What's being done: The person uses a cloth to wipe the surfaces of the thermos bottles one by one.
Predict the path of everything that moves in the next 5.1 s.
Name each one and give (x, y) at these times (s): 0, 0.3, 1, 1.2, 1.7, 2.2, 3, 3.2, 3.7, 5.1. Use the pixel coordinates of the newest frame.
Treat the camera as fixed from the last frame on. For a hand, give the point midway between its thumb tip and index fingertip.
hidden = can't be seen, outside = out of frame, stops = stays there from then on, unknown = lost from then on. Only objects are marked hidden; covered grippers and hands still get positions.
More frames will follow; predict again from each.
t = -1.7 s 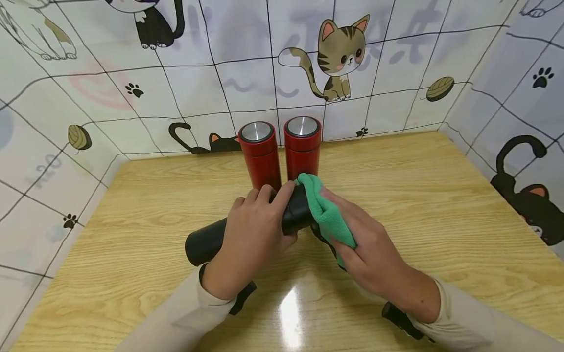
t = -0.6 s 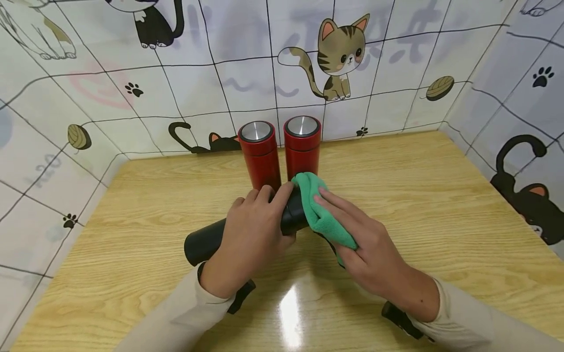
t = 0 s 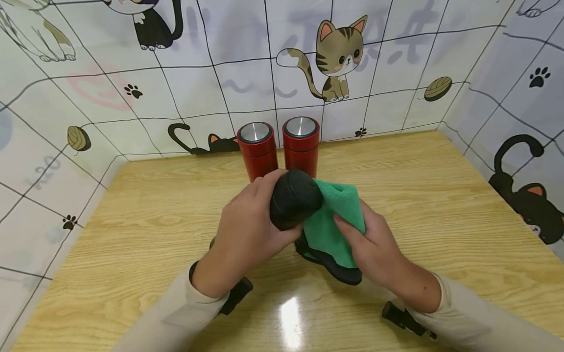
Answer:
black thermos bottle: (260, 227) (255, 205) (237, 198) (242, 204) (235, 208) (226, 210) (199, 176) (195, 174) stops
red thermos with silver lid: (261, 162) (261, 162) (261, 162) (261, 162) (261, 162) (261, 162) (261, 162) (261, 162) (261, 162) (258, 184)
green cloth with black edging: (332, 227) (321, 234) (315, 265) (317, 263) (316, 261) (316, 260) (315, 262) (315, 262) (315, 261) (319, 248)
left hand: (297, 198) (271, 176) (224, 170) (231, 177) (234, 185) (226, 190) (201, 148) (196, 147) (168, 141) (259, 163)
right hand: (335, 206) (328, 206) (316, 224) (318, 222) (316, 223) (316, 226) (314, 227) (314, 226) (315, 225) (323, 217)

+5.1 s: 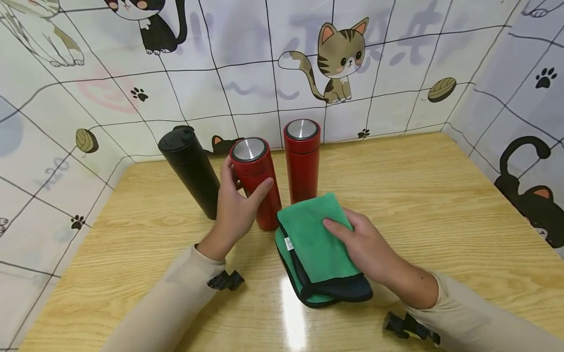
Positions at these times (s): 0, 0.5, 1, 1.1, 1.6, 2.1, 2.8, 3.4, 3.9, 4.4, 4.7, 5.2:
red thermos with silver lid: (259, 186) (278, 220) (294, 231) (294, 231) (291, 235) stops
green cloth with black edging: (320, 249) (332, 231) (339, 236) (337, 237) (333, 236) (330, 237) (330, 236) (330, 238) (331, 236) (330, 237) (334, 230) (335, 229)
left hand: (260, 164) (281, 201) (301, 213) (300, 213) (298, 217) stops
right hand: (324, 218) (336, 207) (332, 215) (329, 218) (328, 219) (324, 221) (323, 223) (324, 220) stops

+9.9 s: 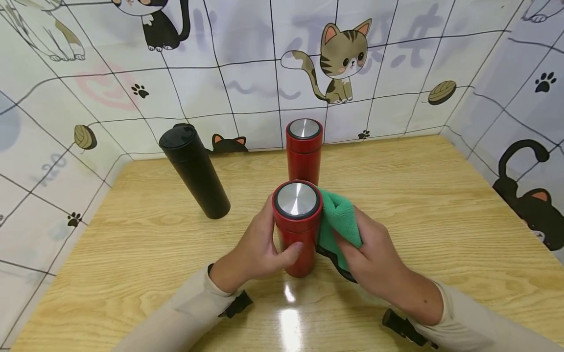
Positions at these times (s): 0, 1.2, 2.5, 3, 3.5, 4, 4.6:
red thermos with silver lid: (298, 230) (295, 229) (295, 227) (296, 227) (294, 226) (294, 228) (276, 227)

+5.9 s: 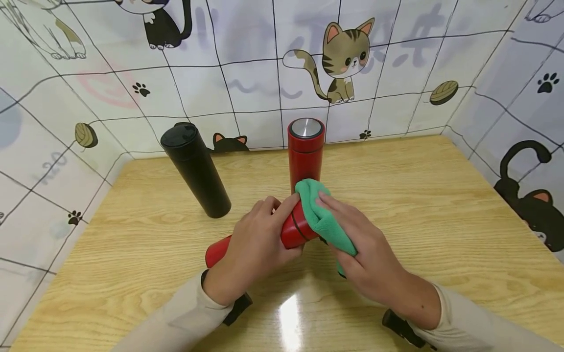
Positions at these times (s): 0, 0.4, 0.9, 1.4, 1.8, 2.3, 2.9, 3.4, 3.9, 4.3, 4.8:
red thermos with silver lid: (264, 235) (267, 233) (275, 227) (282, 227) (256, 211) (241, 210) (242, 212) (250, 176) (256, 172) (250, 169) (249, 166)
green cloth with black edging: (326, 220) (330, 222) (339, 225) (327, 249) (323, 248) (321, 259) (320, 259) (322, 261) stops
left hand: (304, 221) (304, 218) (304, 209) (298, 203) (260, 183) (235, 187) (242, 193) (252, 152) (263, 143) (254, 142) (257, 160)
right hand: (327, 220) (328, 217) (341, 210) (326, 221) (323, 217) (319, 224) (321, 222) (321, 227) stops

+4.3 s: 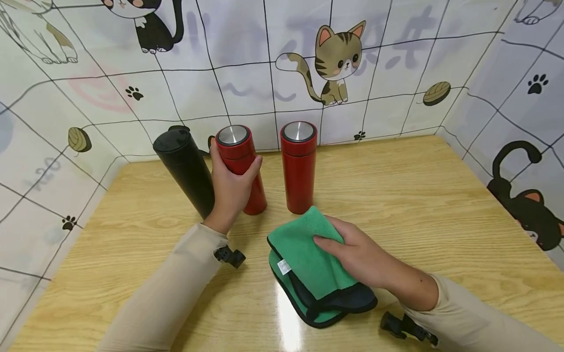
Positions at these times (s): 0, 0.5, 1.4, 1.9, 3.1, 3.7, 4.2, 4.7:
red thermos with silver lid: (299, 168) (299, 168) (297, 169) (279, 184) (295, 223) stops
green cloth with black edging: (316, 266) (316, 265) (321, 278) (324, 266) (338, 211) (333, 225) (335, 219) (334, 219)
left hand: (247, 145) (249, 163) (297, 155) (282, 172) (296, 216) stops
right hand: (310, 230) (312, 231) (309, 245) (318, 228) (337, 197) (327, 213) (328, 211) (329, 209)

